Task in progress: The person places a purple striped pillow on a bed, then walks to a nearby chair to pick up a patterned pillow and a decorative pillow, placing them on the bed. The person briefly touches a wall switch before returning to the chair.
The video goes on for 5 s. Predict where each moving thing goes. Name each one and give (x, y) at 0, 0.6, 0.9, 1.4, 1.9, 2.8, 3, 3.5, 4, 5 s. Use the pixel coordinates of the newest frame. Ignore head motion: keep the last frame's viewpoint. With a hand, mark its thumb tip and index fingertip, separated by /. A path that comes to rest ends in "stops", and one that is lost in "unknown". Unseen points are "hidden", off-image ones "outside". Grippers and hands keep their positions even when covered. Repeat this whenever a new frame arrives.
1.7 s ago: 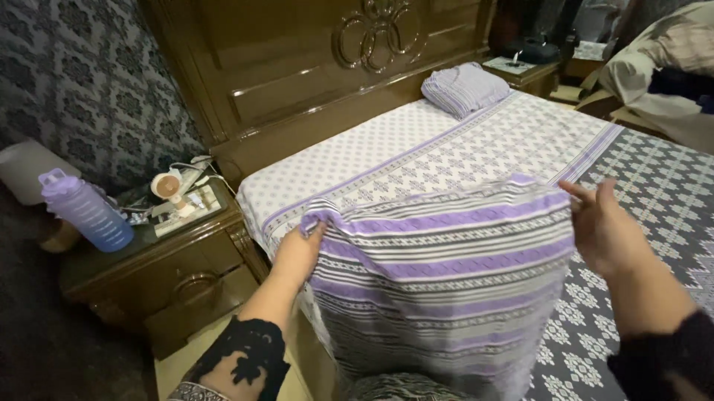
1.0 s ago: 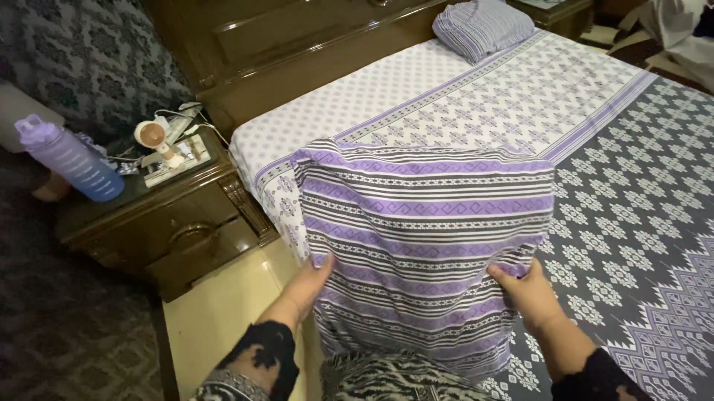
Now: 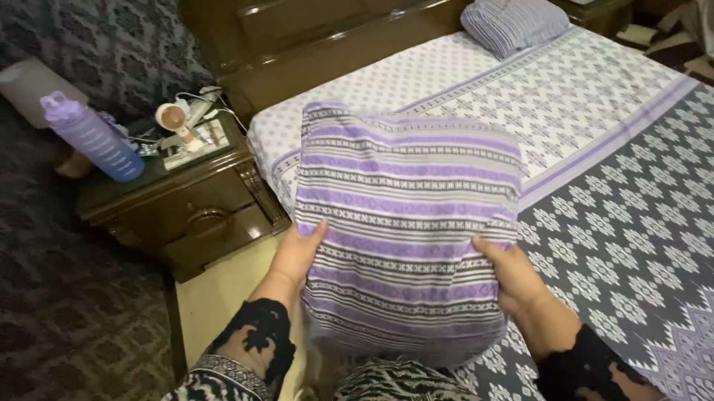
purple striped pillow: (407, 234) (325, 122) (309, 84) (321, 55) (338, 32) (384, 17) (391, 26) (403, 31) (405, 22) (397, 24)
left hand: (327, 224)/(324, 220) (297, 163)/(298, 144) (291, 118)/(293, 110) (309, 76)/(308, 70) (328, 57)/(329, 53) (356, 64)/(355, 63) (364, 74)/(360, 56) (355, 111)/(340, 99) (361, 90)/(355, 92) (379, 111)/(368, 97)
right hand: (471, 241)/(464, 235) (424, 148)/(412, 151) (408, 130)/(398, 134) (412, 105)/(399, 112) (410, 96)/(402, 99) (418, 98)/(421, 104) (404, 124)/(419, 132) (399, 114)/(417, 128) (399, 116)/(404, 124) (389, 117)/(394, 135)

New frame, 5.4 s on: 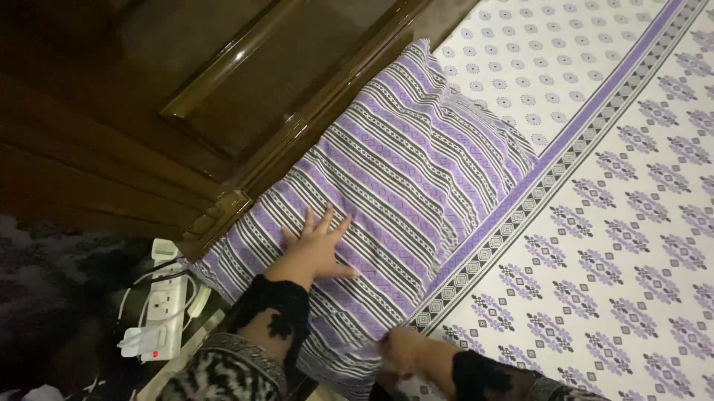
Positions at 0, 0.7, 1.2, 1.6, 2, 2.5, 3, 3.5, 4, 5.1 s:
purple striped pillow: (368, 217) (303, 252) hidden hidden hidden hidden hidden hidden hidden hidden
left hand: (360, 276)/(351, 213) (347, 268)/(319, 215) (328, 299)/(288, 233) (327, 302)/(281, 186) outside/(416, 228) unknown
right hand: (367, 355)/(368, 350) (416, 263)/(425, 235) (468, 278)/(480, 231) (550, 344)/(598, 267) unknown

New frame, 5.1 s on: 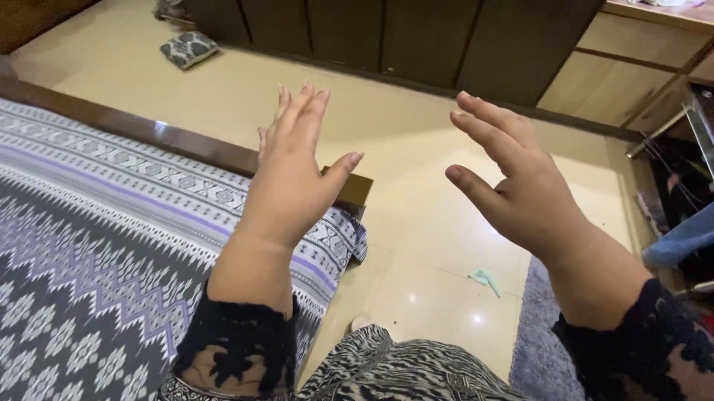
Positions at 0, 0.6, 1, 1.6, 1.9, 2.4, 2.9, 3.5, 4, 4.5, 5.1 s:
left hand: (356, 155)/(322, 89) (331, 68)/(304, 11) (271, 42)/outside (232, 20)/outside outside outside outside outside outside outside outside
right hand: (448, 175)/(453, 116) (409, 90)/(408, 41) (344, 48)/(338, 1) (311, 14)/outside (304, 6)/outside outside outside outside outside outside outside

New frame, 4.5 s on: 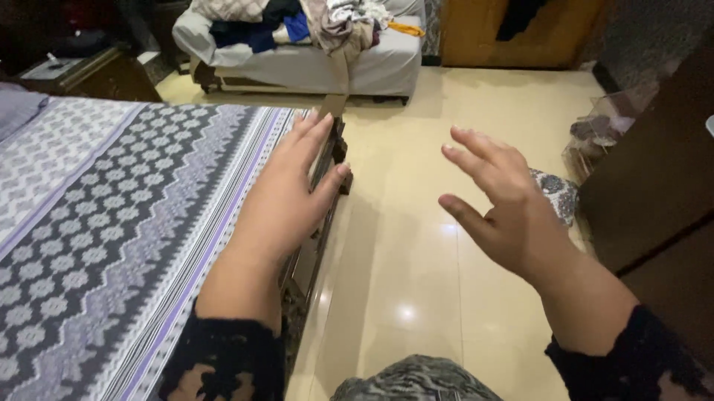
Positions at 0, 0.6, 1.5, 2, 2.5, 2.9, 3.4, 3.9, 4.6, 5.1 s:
left hand: (346, 168)/(327, 116) (395, 85)/(378, 46) outside outside outside outside outside outside outside outside
right hand: (443, 202)/(448, 150) (482, 85)/(483, 42) outside outside outside outside outside outside outside outside

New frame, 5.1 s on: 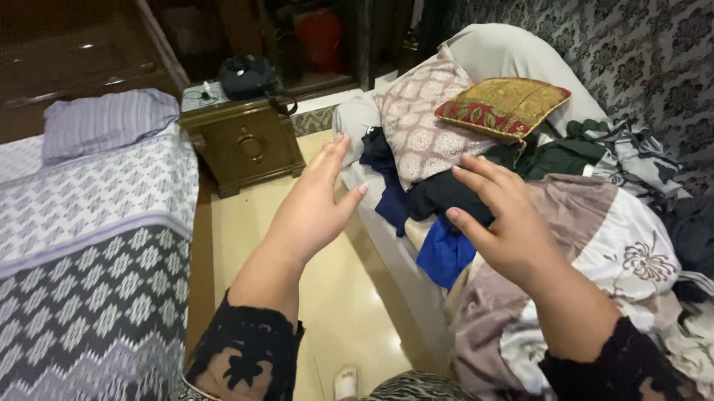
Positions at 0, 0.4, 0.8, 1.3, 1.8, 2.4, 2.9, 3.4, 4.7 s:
mauve pillow with white medallions: (426, 119) (426, 119) (426, 119) (426, 119) (426, 119) (426, 119) (394, 164) (385, 166) (283, 122)
red and gold decorative cushion: (502, 108) (502, 108) (502, 108) (502, 108) (502, 108) (502, 108) (477, 164) (495, 169) hidden
left hand: (365, 190)/(346, 137) (368, 139)/(361, 95) (383, 126)/(382, 90) (387, 119)/(390, 88) (376, 150)/(373, 137) (385, 172)/(378, 160) (375, 192)/(362, 192) (371, 182)/(347, 188) (243, 114)/(244, 124)
right hand: (453, 220)/(457, 176) (413, 160)/(421, 125) (398, 138)/(408, 108) (398, 119)/(405, 94) (377, 152)/(382, 136) (387, 169)/(400, 155) (410, 171)/(442, 164) (419, 169)/(446, 175) (317, 85)/(320, 87)

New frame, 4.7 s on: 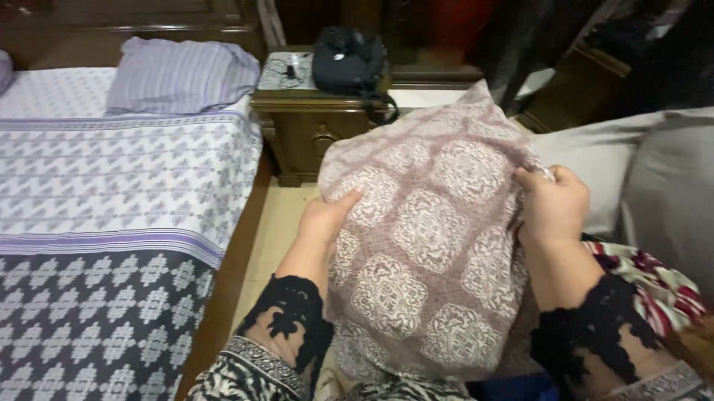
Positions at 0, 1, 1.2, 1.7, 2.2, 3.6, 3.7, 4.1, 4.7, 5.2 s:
mauve pillow with white medallions: (427, 239) (200, 129) (177, 109) (172, 94) (162, 86) (139, 81) (141, 83) (132, 76) (94, 60) (94, 60)
left hand: (359, 192)/(355, 194) (129, 132)/(139, 153) (107, 122)/(111, 132) (92, 110)/(98, 129) (87, 107)/(96, 130) (83, 103)/(97, 120) (84, 105)/(96, 120) (69, 94)/(81, 109) (164, 121)/(141, 124) (140, 100)/(112, 95)
right hand: (515, 171)/(523, 179) (256, 54)/(262, 59) (224, 33)/(226, 32) (204, 30)/(210, 30) (185, 31)/(188, 30) (154, 44)/(158, 46) (158, 48)/(162, 51) (137, 32)/(149, 34) (168, 105)/(154, 96) (143, 89)/(129, 74)

